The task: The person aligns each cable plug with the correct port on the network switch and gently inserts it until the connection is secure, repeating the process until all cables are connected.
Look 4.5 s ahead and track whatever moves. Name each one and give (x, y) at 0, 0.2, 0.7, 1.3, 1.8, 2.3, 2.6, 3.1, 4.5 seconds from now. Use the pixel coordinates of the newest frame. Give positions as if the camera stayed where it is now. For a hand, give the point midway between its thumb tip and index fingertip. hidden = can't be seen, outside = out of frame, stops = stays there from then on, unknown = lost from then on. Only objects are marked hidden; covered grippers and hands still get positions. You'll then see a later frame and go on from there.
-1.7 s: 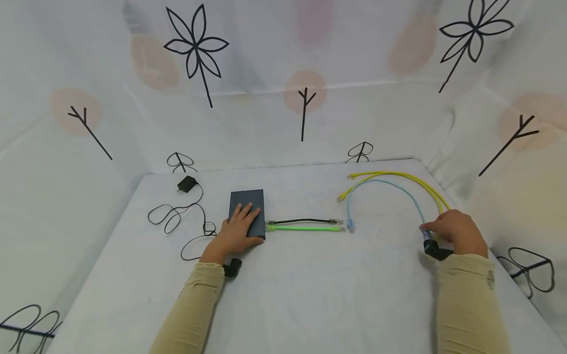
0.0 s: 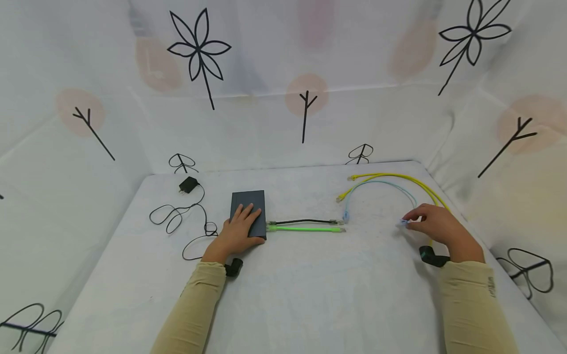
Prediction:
light blue ethernet cable: (384, 182) (386, 183) (395, 188) (391, 194) (385, 196) (381, 200) (378, 199) (357, 187) (346, 190)
right hand: (413, 224) (410, 216) (386, 211) (357, 209) (344, 210) (331, 211) (326, 212) (322, 213) (297, 215)

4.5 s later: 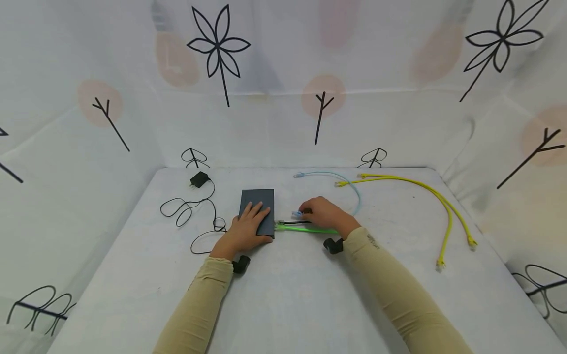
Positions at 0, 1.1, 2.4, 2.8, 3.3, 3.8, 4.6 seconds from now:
light blue ethernet cable: (358, 194) hidden (336, 185) stops

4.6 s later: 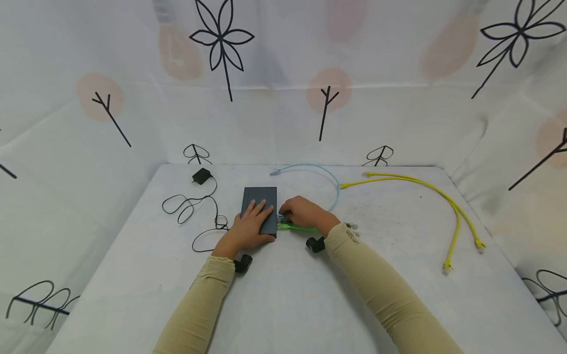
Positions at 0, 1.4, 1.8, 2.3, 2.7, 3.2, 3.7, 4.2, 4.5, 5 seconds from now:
right hand: (288, 217) (319, 216) (336, 217) (353, 220) (365, 223) (379, 225) (394, 230) (411, 235) (421, 239) (435, 245)

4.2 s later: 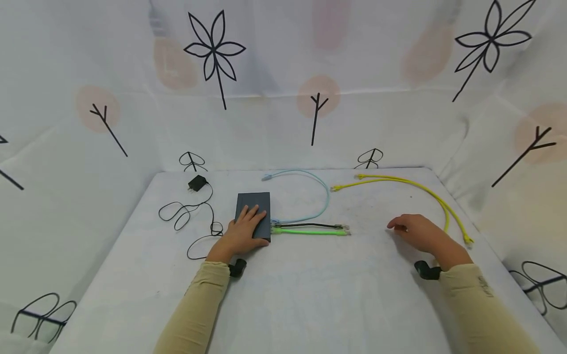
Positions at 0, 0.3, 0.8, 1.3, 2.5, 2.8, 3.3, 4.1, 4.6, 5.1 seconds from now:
yellow ethernet cable: (426, 189) (426, 189) (426, 189) (426, 189) (428, 191) (427, 190) (427, 194) (423, 198) (424, 201) (419, 202)
right hand: (401, 233) (410, 236) (424, 241) (437, 247) (441, 257) (430, 251) (415, 238) (390, 223) (383, 220) (366, 217)

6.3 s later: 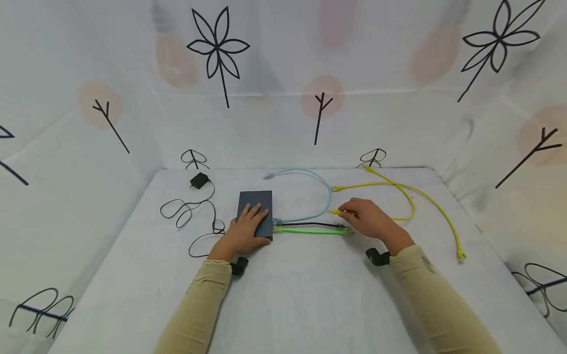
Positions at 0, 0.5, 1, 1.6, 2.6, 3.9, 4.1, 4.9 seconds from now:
yellow ethernet cable: (413, 206) (408, 207) (403, 206) (398, 206) (389, 206) (381, 206) stops
right hand: (347, 216) (338, 214) (329, 213) (321, 211) (306, 211) (293, 215) stops

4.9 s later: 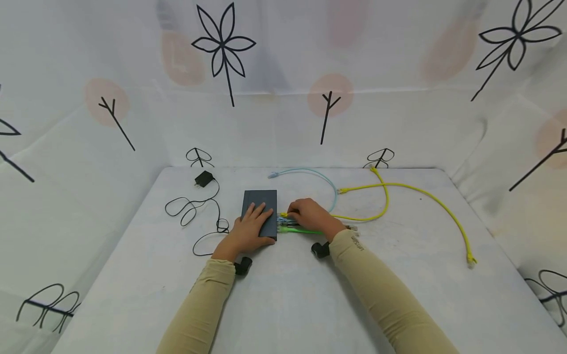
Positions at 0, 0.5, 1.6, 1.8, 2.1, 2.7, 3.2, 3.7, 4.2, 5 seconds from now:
right hand: (295, 217) (293, 217) (292, 216) (292, 217) (292, 217) (292, 217) (297, 217) (305, 215) (315, 210) (335, 197)

